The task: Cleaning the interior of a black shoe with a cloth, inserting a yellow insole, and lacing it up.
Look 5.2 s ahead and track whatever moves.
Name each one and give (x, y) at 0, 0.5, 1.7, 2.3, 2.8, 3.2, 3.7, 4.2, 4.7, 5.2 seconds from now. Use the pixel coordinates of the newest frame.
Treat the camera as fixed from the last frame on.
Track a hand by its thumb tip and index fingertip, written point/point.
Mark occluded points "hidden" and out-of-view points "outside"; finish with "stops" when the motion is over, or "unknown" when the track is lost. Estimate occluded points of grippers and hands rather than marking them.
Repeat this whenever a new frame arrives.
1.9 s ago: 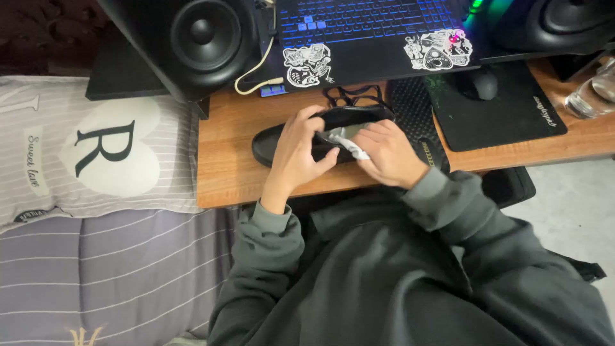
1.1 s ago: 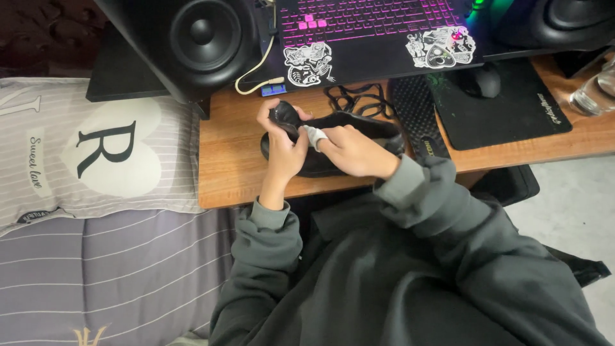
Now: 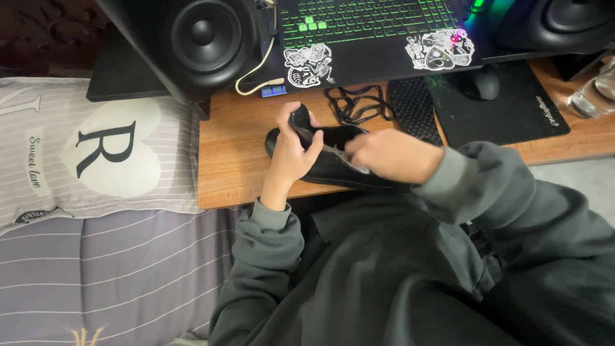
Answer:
black leather shoe: (332, 156) (335, 158) (338, 160) (337, 164) (340, 171) (338, 173) (338, 172) (339, 174) (339, 178) (338, 179)
white cloth: (357, 164) hidden (469, 117) (491, 116) stops
yellow and black insole: (416, 115) (416, 115) (416, 115) (421, 125) (430, 120) (464, 136) (466, 156) (457, 157) (430, 145) (386, 149)
left hand: (318, 132)/(298, 103) (317, 130)/(300, 104) (316, 132)/(298, 110) (319, 148)/(297, 124) (333, 158)/(312, 121) (330, 162)/(316, 128) (328, 168)/(316, 155) (331, 177)/(321, 150) (331, 183)/(320, 147) (332, 184)/(319, 147)
right hand: (363, 163)/(357, 171) (373, 165)/(387, 174) (486, 90)/(487, 107) (424, 131)/(439, 106) (408, 142)/(443, 104) (470, 164)/(476, 117) (455, 188)/(422, 139) (414, 186)/(428, 126) (390, 168)/(389, 127) (368, 175)/(365, 137)

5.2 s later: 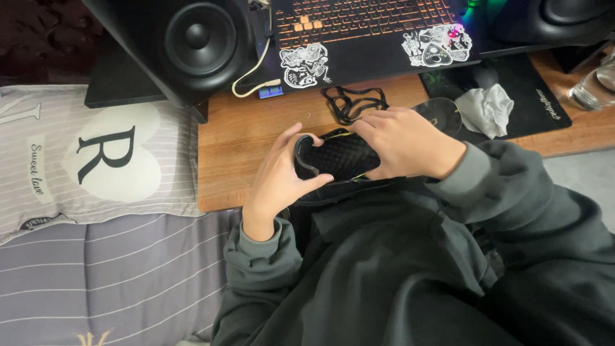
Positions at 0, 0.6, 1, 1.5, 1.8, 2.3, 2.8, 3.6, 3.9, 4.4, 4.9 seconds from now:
yellow and black insole: (375, 146) (376, 149) (349, 157) (379, 140) (379, 138) (378, 144) hidden hidden hidden hidden hidden
left hand: (330, 183)/(316, 146) (330, 182)/(319, 144) (329, 177)/(322, 138) (323, 157)/(318, 129) (320, 155)/(320, 127) (319, 159)/(321, 129) (325, 158)/(322, 127) stops
right hand: (367, 173)/(362, 134) (373, 178)/(364, 130) (355, 179)/(350, 142) (339, 169)/(331, 159) (341, 170)/(332, 165) (330, 171)/(332, 171) (323, 158)/(316, 148) (321, 162)/(313, 158) (320, 166)/(312, 163) (361, 167)/(345, 163) (360, 173)/(337, 159)

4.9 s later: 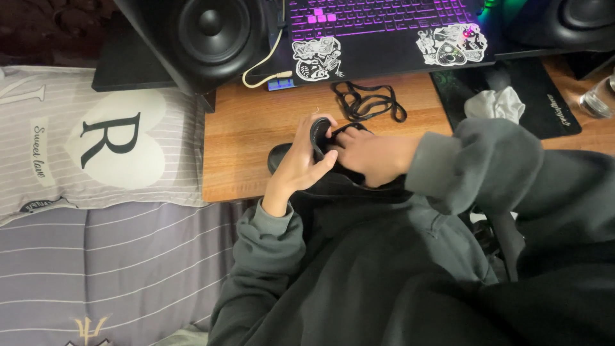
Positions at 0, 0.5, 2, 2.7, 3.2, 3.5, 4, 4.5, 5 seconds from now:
right hand: (367, 174)/(344, 158) (351, 179)/(346, 155) (341, 177)/(336, 156) (348, 163)/(344, 155) (335, 170)/(334, 152) (339, 169)/(333, 153) (334, 170)/(336, 168) (322, 163)/(318, 158) (329, 162)/(327, 161)

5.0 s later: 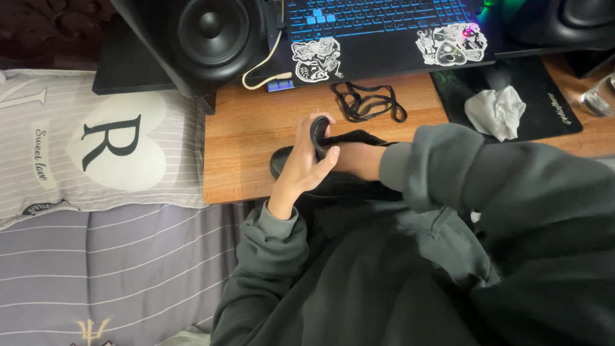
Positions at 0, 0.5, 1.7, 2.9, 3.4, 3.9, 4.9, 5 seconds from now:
yellow and black insole: hidden hidden hidden hidden (345, 171) (353, 175) (358, 175) (359, 175)
right hand: (330, 163)/(327, 161) (345, 173)/(360, 175) (341, 178)/(344, 183) (359, 177)/(370, 182) (364, 182)/(367, 184) (400, 207)/(395, 192) (402, 207)/(406, 192) (400, 209)/(405, 195)

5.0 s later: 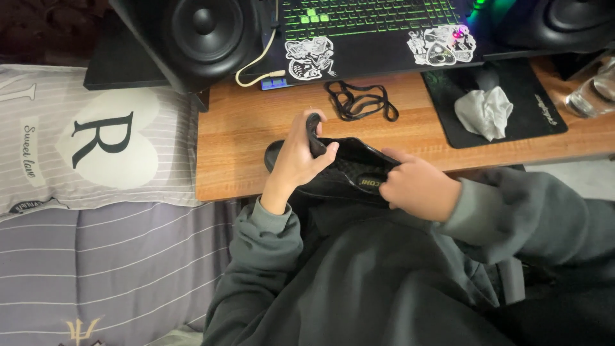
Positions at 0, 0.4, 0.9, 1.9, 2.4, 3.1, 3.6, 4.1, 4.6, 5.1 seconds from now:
black leather shoe: (339, 171) (339, 167) (341, 165) (343, 162) (340, 162) (314, 167) (307, 166) (297, 145) (312, 143) (312, 143)
white cloth: (483, 112) (483, 112) (483, 112) (483, 112) (483, 112) (483, 112) (483, 112) (460, 113) (411, 136) (220, 152)
left hand: (338, 146)/(325, 121) (337, 145)/(324, 121) (342, 146)/(326, 121) (350, 154)/(329, 126) (341, 163)/(333, 136) (316, 173)/(282, 130) (295, 150)/(285, 145) (274, 116)/(265, 130) (377, 177)/(354, 127) (227, 155)/(198, 130)
right hand: (393, 207)/(397, 193) (394, 199)/(398, 182) (391, 196)/(379, 177) (371, 197)/(361, 173) (378, 175)/(374, 167) (296, 128)/(299, 134) (369, 117)/(358, 104) (449, 117)/(465, 97) (400, 155)/(428, 124) (399, 130)/(394, 130)

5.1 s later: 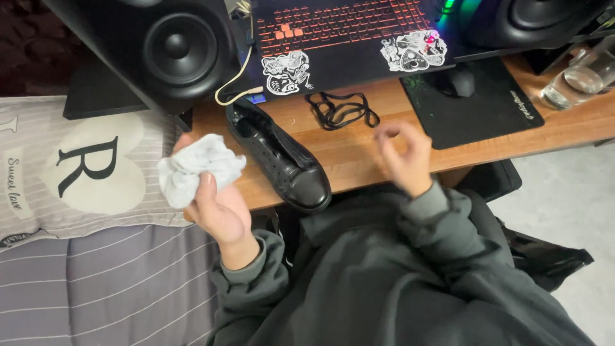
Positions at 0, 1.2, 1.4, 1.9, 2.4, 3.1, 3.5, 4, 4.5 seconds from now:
white cloth: (199, 170) (278, 164) (259, 158) (326, 180) (319, 186) (267, 160) (256, 146) (300, 147) (302, 154)
black shoelace: (341, 111) (354, 109) (353, 112) (338, 112) (336, 119) (335, 115) (355, 155) (334, 132) (334, 145)
left hand: (207, 172)/(176, 149) (261, 150)/(264, 144) (235, 149)/(229, 141) (324, 178)/(324, 134) (334, 163)/(332, 162) (255, 132)/(257, 132) (237, 137)/(225, 131) (297, 149)/(278, 149) (306, 154)/(292, 166)
right hand: (380, 133)/(375, 134) (410, 95)/(404, 96) (403, 100)/(406, 106) (376, 157)/(344, 125) (404, 108)/(406, 89) (525, 86)/(535, 71) (518, 86)/(508, 66) (353, 154)/(347, 148) (327, 206)/(323, 200)

